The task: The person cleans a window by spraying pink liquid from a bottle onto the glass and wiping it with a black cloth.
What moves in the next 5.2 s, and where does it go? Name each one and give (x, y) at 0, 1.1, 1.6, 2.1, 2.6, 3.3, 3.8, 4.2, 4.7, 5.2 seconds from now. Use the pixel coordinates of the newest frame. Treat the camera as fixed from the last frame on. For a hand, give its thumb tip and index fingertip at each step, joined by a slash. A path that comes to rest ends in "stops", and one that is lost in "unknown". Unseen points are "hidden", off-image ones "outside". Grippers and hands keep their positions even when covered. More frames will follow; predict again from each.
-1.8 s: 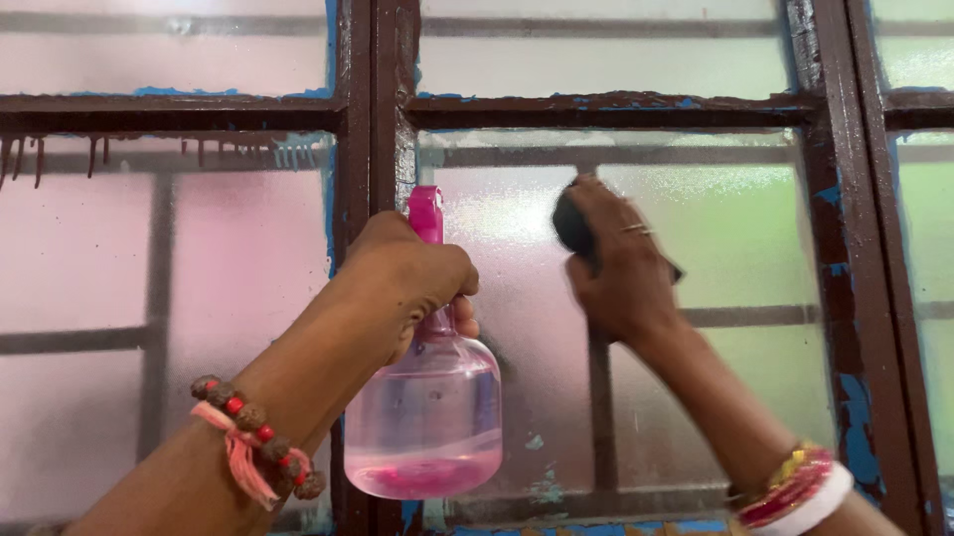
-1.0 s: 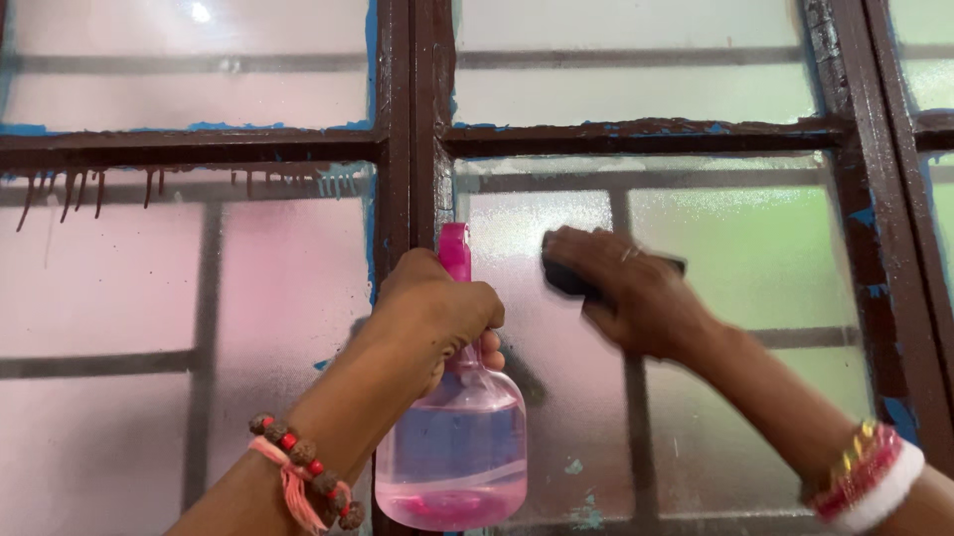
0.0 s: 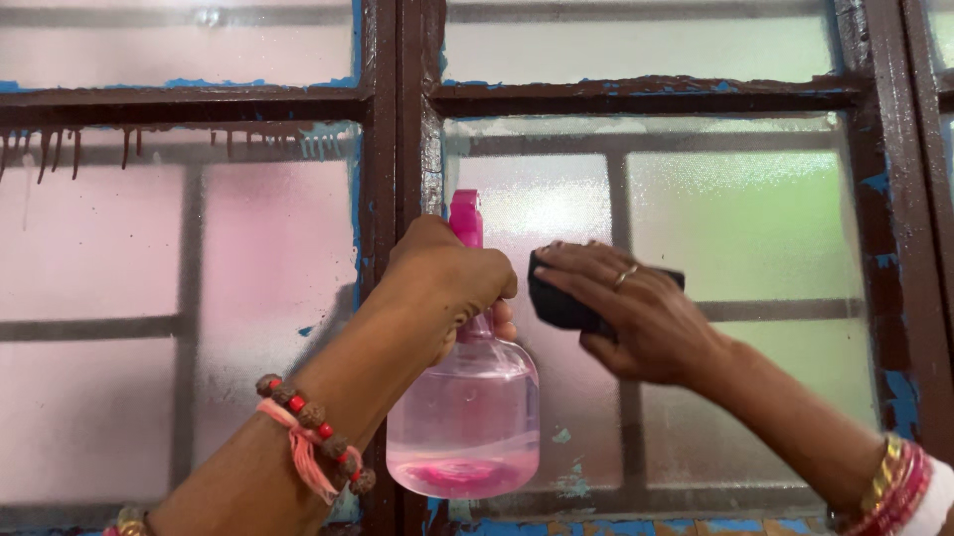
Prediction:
pink spray bottle: (464, 371) (523, 373) (543, 381) (535, 385) (560, 381) (522, 377) (434, 378) (409, 391) (407, 396) (415, 402)
black cloth: (575, 299) (601, 285) (671, 253) (768, 229) (666, 243) (669, 236) (580, 221) (549, 333) (511, 342) (513, 291)
left hand: (504, 281)/(491, 283) (564, 285)/(553, 286) (586, 286)/(575, 291) (581, 291)/(550, 280) (605, 288)/(586, 287) (557, 288)/(541, 284) (481, 283)/(473, 284) (457, 297)/(450, 298) (457, 301)/(452, 301) (461, 305)/(454, 305)
right hand: (590, 336)/(546, 267) (603, 317)/(586, 245) (674, 271)/(692, 205) (749, 246)/(779, 180) (662, 272)/(663, 204) (663, 259)/(662, 191) (577, 245)/(578, 175) (576, 354)/(513, 300) (532, 360)/(471, 306) (533, 320)/(479, 264)

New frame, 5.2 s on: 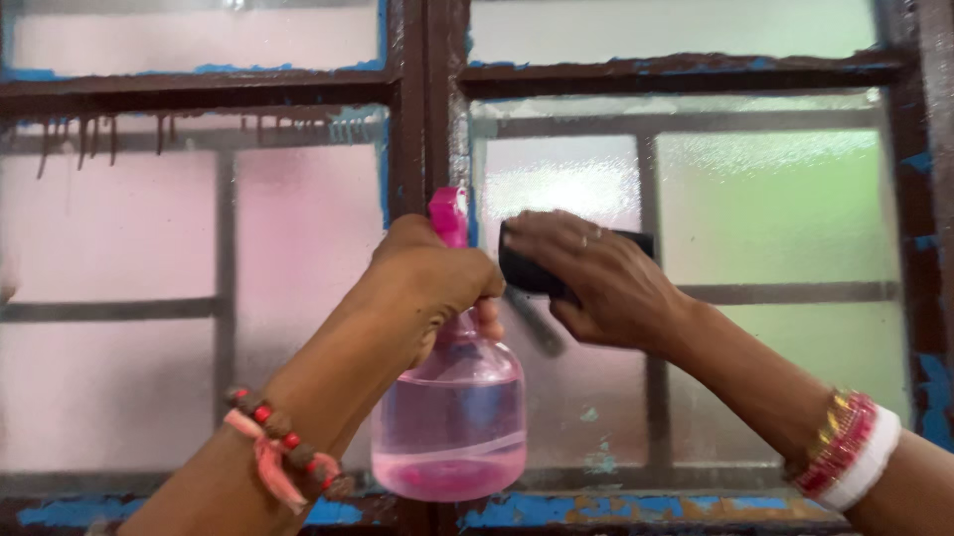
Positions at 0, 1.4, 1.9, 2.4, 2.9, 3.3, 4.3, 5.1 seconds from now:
pink spray bottle: (450, 372) (433, 388) (472, 380) (512, 379) (541, 389) (546, 388) (581, 396) (574, 374)
black cloth: (543, 266) (550, 303) (573, 333) (603, 332) (630, 308) (675, 222) (727, 264) (808, 218)
left hand: (494, 279)/(487, 280) (475, 295)/(470, 298) (515, 292)/(510, 292) (561, 292)/(549, 289) (586, 300)/(573, 302) (587, 302)/(575, 303) (618, 309)/(605, 313) (611, 293)/(601, 295)
right hand: (562, 295)/(509, 240) (561, 321)/(505, 274) (595, 353)/(532, 307) (628, 358)/(567, 300) (657, 320)/(612, 256) (679, 256)/(646, 191) (728, 299)/(697, 227) (792, 244)/(834, 178)

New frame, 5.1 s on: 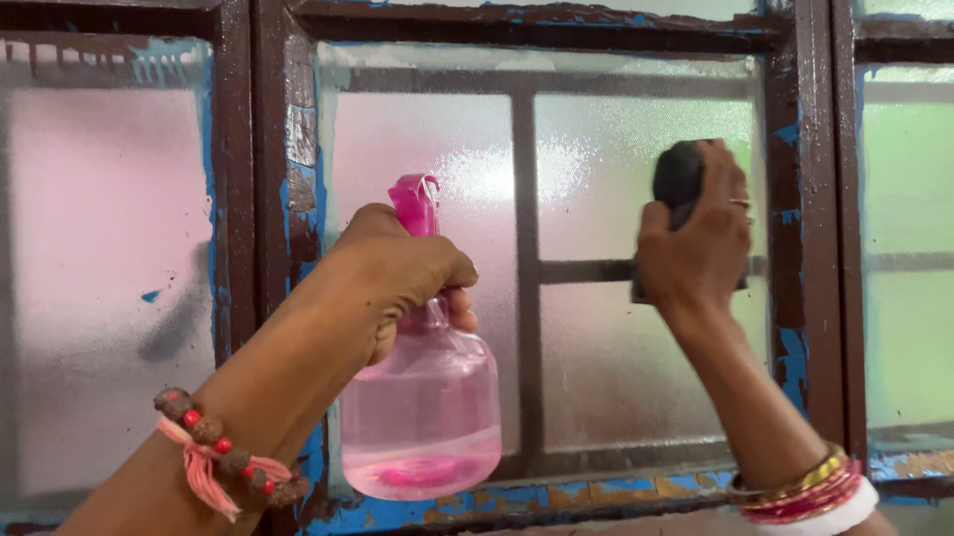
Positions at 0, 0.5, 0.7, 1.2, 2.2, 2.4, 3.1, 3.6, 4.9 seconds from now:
pink spray bottle: (422, 365) (430, 368) (461, 367) (505, 359) (382, 336) (378, 327) (383, 329) (419, 320) (424, 318)
black cloth: (681, 197) (664, 182) (688, 192) (680, 197) (530, 198) (647, 183) (675, 174) (535, 171) (536, 178)
left hand: (464, 273)/(458, 275) (475, 272)/(459, 276) (505, 277)/(481, 271) (537, 269)/(520, 270) (421, 237)/(405, 233) (418, 228)/(405, 225) (421, 225)/(412, 222) (456, 217)/(441, 215) (468, 216)/(452, 214)
right hand: (666, 222)/(706, 155) (653, 209)/(666, 140) (673, 209)/(710, 145) (666, 213)/(700, 149) (526, 230)/(521, 146) (634, 194)/(665, 126) (652, 185)/(692, 120) (526, 194)/(531, 112) (531, 192)/(534, 118)

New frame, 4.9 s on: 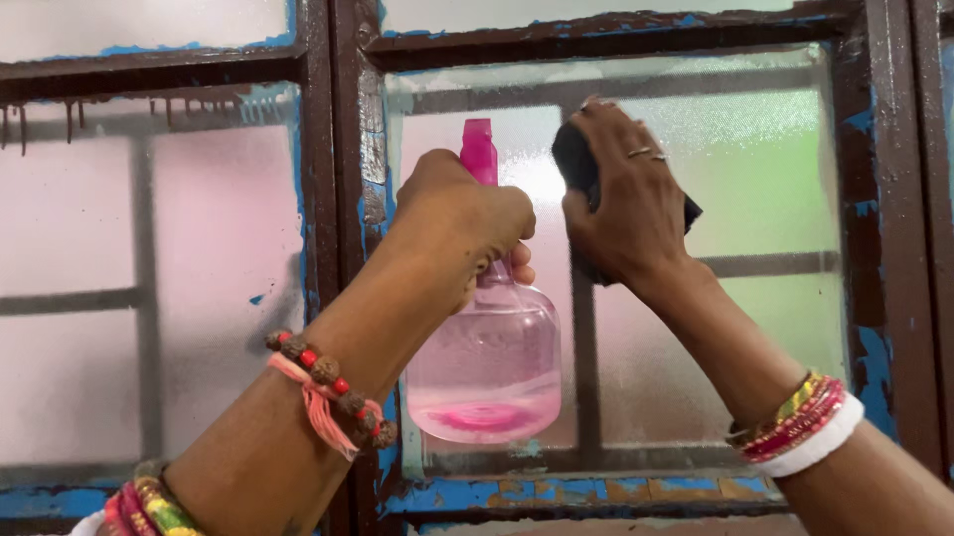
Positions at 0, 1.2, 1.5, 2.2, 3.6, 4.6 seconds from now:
pink spray bottle: (484, 311) (410, 324) (398, 323) (346, 322) (305, 338) (309, 347)
black cloth: (587, 177) (708, 157) (501, 187) (503, 156) (408, 264) (449, 211)
left hand: (522, 217)/(507, 216) (445, 227)/(440, 230) (431, 224)/(421, 222) (380, 226)/(376, 227) (346, 241)/(333, 242) (354, 250)/(343, 248)
right hand: (583, 191)/(583, 121) (691, 165)/(738, 98) (502, 213)/(495, 139) (499, 171)/(510, 96) (417, 290)/(371, 227) (462, 238)/(421, 173)

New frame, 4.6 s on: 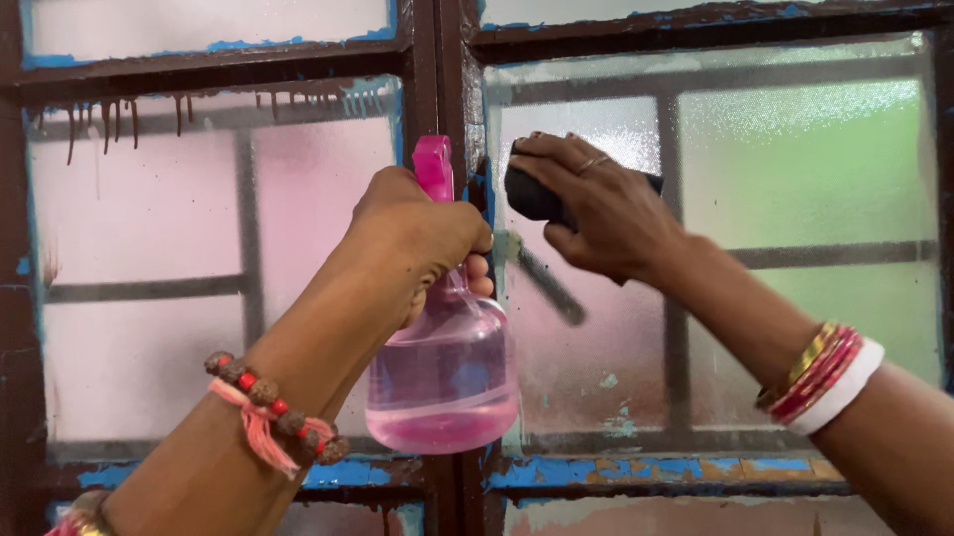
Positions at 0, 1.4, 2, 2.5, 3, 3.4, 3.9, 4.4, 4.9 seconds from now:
pink spray bottle: (441, 325) (551, 356) (511, 359) (517, 369) (558, 365) (581, 362) (618, 360) (636, 364) (643, 361)
black cloth: (547, 197) (652, 221) (601, 247) (582, 285) (626, 226) (838, 172) (800, 187) (677, 250) (859, 206)
left hand: (482, 233)/(471, 231) (575, 272)/(558, 262) (542, 276)/(536, 280) (548, 280)/(535, 277) (583, 278)/(577, 286) (608, 277)/(600, 279) (645, 273)/(633, 276) (666, 272)/(648, 267) (677, 274)/(663, 274)
right hand: (558, 222)/(521, 159) (654, 242)/(652, 167) (610, 266)/(581, 199) (579, 298)/(556, 238) (618, 251)/(619, 179) (810, 187)/(858, 123) (792, 202)/(811, 129) (684, 266)/(689, 190) (847, 226)/(891, 162)

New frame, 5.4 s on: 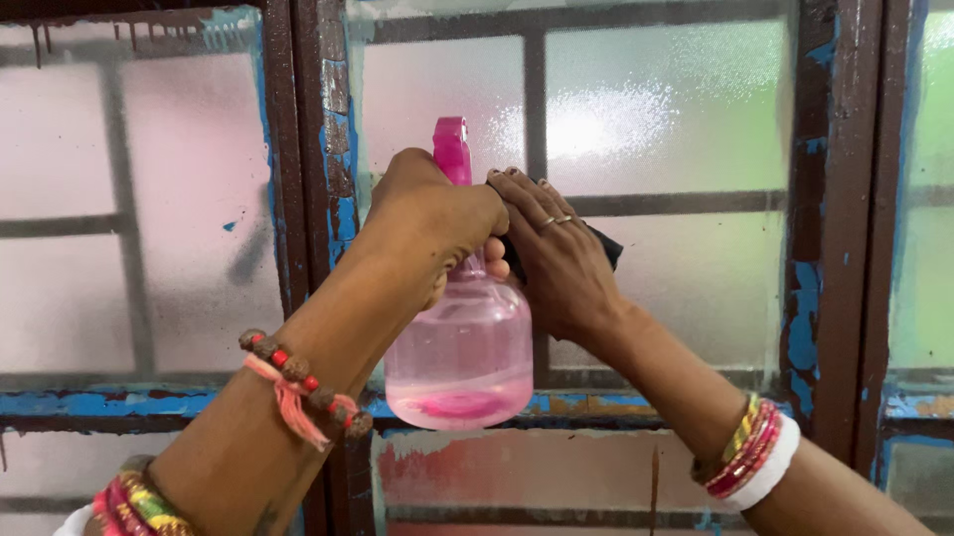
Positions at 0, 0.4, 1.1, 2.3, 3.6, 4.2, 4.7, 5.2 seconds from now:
pink spray bottle: (459, 304) (451, 306) (440, 305) (477, 322) (452, 321) (467, 328) (508, 328) (494, 346)
black cloth: (535, 246) (710, 173) (696, 160) (748, 212) (727, 154) (733, 122) (743, 205) (568, 273)
left hand: (497, 215)/(484, 215) (485, 219)/(478, 222) (472, 224)/(466, 222) (509, 242)/(491, 234) (481, 240)/(473, 237) (497, 242)/(487, 236) (545, 244)/(530, 239) (530, 255)/(518, 257)
right hand: (495, 265)/(494, 189) (691, 188)/(727, 117) (665, 178)/(681, 100) (734, 225)/(778, 166) (715, 174)/(747, 115) (720, 146)/(731, 84) (734, 219)/(768, 161) (536, 288)/(533, 226)

